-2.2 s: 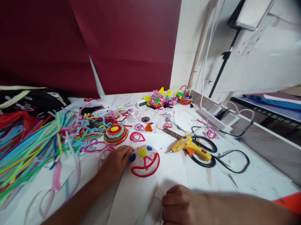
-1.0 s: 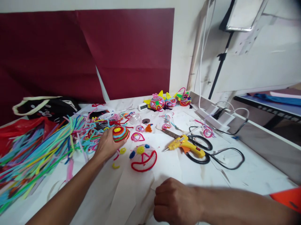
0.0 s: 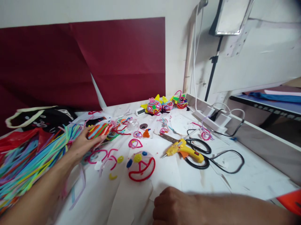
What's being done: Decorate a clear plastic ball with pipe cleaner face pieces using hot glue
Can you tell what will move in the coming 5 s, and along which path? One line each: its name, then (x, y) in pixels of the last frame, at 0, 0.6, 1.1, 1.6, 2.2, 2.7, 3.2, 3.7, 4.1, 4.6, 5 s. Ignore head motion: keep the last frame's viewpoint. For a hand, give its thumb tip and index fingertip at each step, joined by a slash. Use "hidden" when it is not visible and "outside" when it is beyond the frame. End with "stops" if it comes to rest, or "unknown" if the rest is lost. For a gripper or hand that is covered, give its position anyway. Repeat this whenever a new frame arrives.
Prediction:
clear plastic dome with pipe cleaner face: (141, 166) (141, 166) (141, 166) (141, 166) (141, 166) (143, 165) (144, 164) (142, 164) (139, 166) (143, 157) (149, 152)
rainbow striped pipe cleaner dome: (99, 131) (114, 137) (106, 132) (116, 141) (113, 141) stops
left hand: (105, 133)/(98, 127) (118, 143)/(111, 130) (114, 138)/(103, 124) (119, 147)/(114, 134) (130, 157)/(127, 146) (146, 178)/(137, 152) (143, 173)/(137, 146) (140, 171)/(136, 151) (139, 173)/(133, 158) (123, 156)/(123, 142) (135, 145)/(139, 147)
right hand: outside (153, 223)/(172, 223) outside outside (162, 222)/outside (162, 222)/outside (163, 195)/(158, 202) (152, 152)/(147, 145) (142, 157)/(139, 149) (152, 148)/(148, 138) (158, 144)/(153, 132)

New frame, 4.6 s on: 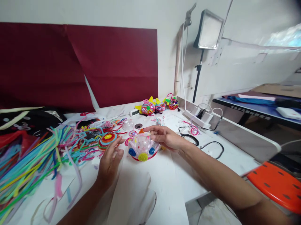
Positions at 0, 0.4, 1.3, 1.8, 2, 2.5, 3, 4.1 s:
clear plastic dome with pipe cleaner face: (142, 147) (148, 144) (133, 139) (132, 139) (133, 140) stops
left hand: (122, 150)/(122, 138) (134, 139)/(137, 142) (121, 139)/(123, 140) (121, 140)/(123, 141) (122, 142)/(126, 141) (122, 142)/(126, 141) (123, 143)/(126, 142) (123, 142)/(124, 143)
right hand: (150, 140)/(146, 132) (155, 136)/(151, 127) (156, 130)/(154, 128) (144, 156)/(137, 152) (144, 154)/(136, 145) (145, 155)/(135, 146) (145, 156)/(134, 147) (144, 157)/(135, 149)

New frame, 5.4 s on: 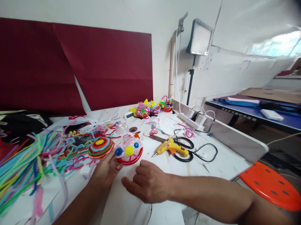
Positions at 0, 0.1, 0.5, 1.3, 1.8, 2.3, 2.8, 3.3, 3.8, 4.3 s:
left hand: (117, 149)/(117, 151) (117, 150)/(118, 151) (118, 150)/(119, 152) (125, 151)/(121, 146) (129, 154)/(121, 148) (126, 152)/(121, 149) (127, 152)/(124, 146) (128, 154)/(127, 146) (135, 160)/(125, 146) (136, 161)/(122, 144)
right hand: (127, 186)/(126, 182) (127, 187)/(127, 184) (126, 192)/(126, 190) (126, 197)/(127, 195) (125, 198)/(128, 197) (126, 198)/(128, 197) (137, 168)/(134, 142) (134, 169)/(132, 139) (134, 163)/(135, 134) (131, 165)/(133, 137)

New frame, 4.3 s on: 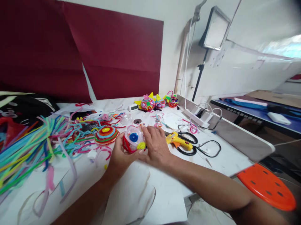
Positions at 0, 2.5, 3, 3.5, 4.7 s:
right hand: (137, 152)/(141, 127) (163, 132)/(162, 133) (181, 146)/(181, 144) (183, 141)/(182, 139) (172, 149)/(170, 142)

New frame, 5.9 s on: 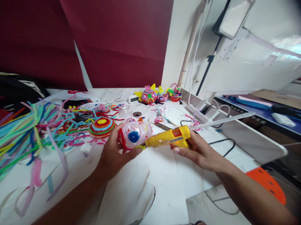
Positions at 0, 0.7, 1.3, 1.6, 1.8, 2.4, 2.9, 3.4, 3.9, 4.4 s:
yellow hot glue gun: (171, 137) (171, 138) (171, 137) (171, 137) (172, 137) (173, 138) (175, 133) (180, 142) (184, 144) (184, 144)
left hand: (142, 148)/(128, 125) (142, 146)/(130, 127) (142, 143)/(131, 127) (142, 144)/(131, 127) (142, 144)/(131, 127) (138, 140)/(133, 131) (136, 136)/(130, 136) (136, 137)/(127, 142) (134, 136)/(129, 139) (132, 135)/(128, 135)
right hand: (175, 150)/(173, 141) (175, 149)/(173, 139) (174, 149)/(171, 135) (174, 150)/(171, 136) (174, 150)/(172, 137) (176, 150)/(174, 142) (179, 146)/(177, 139) (184, 150)/(182, 145) (167, 143)/(166, 129) (130, 140)/(143, 124)

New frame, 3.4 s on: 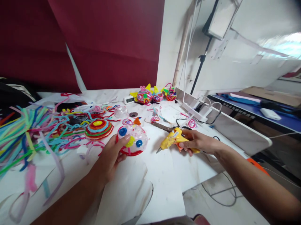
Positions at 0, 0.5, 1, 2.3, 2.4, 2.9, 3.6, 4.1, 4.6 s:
clear plastic dome with pipe cleaner face: (133, 139) (132, 139) (127, 136) (132, 134) (133, 134) (134, 135) (137, 137) stops
left hand: (132, 136)/(124, 142) (130, 135)/(125, 139) (128, 135)/(124, 135) (136, 140)/(129, 130) (136, 140)/(129, 131) (138, 141)/(129, 129) (133, 137)/(131, 136) (134, 138)/(129, 135) (130, 136)/(124, 130)
right hand: (179, 147)/(177, 143) (162, 141)/(161, 127) (126, 140)/(139, 124) (131, 137)/(141, 123) (132, 137)/(141, 124) (134, 136)/(143, 124) (135, 139)/(143, 124) (134, 142)/(144, 123) (136, 157)/(141, 120)

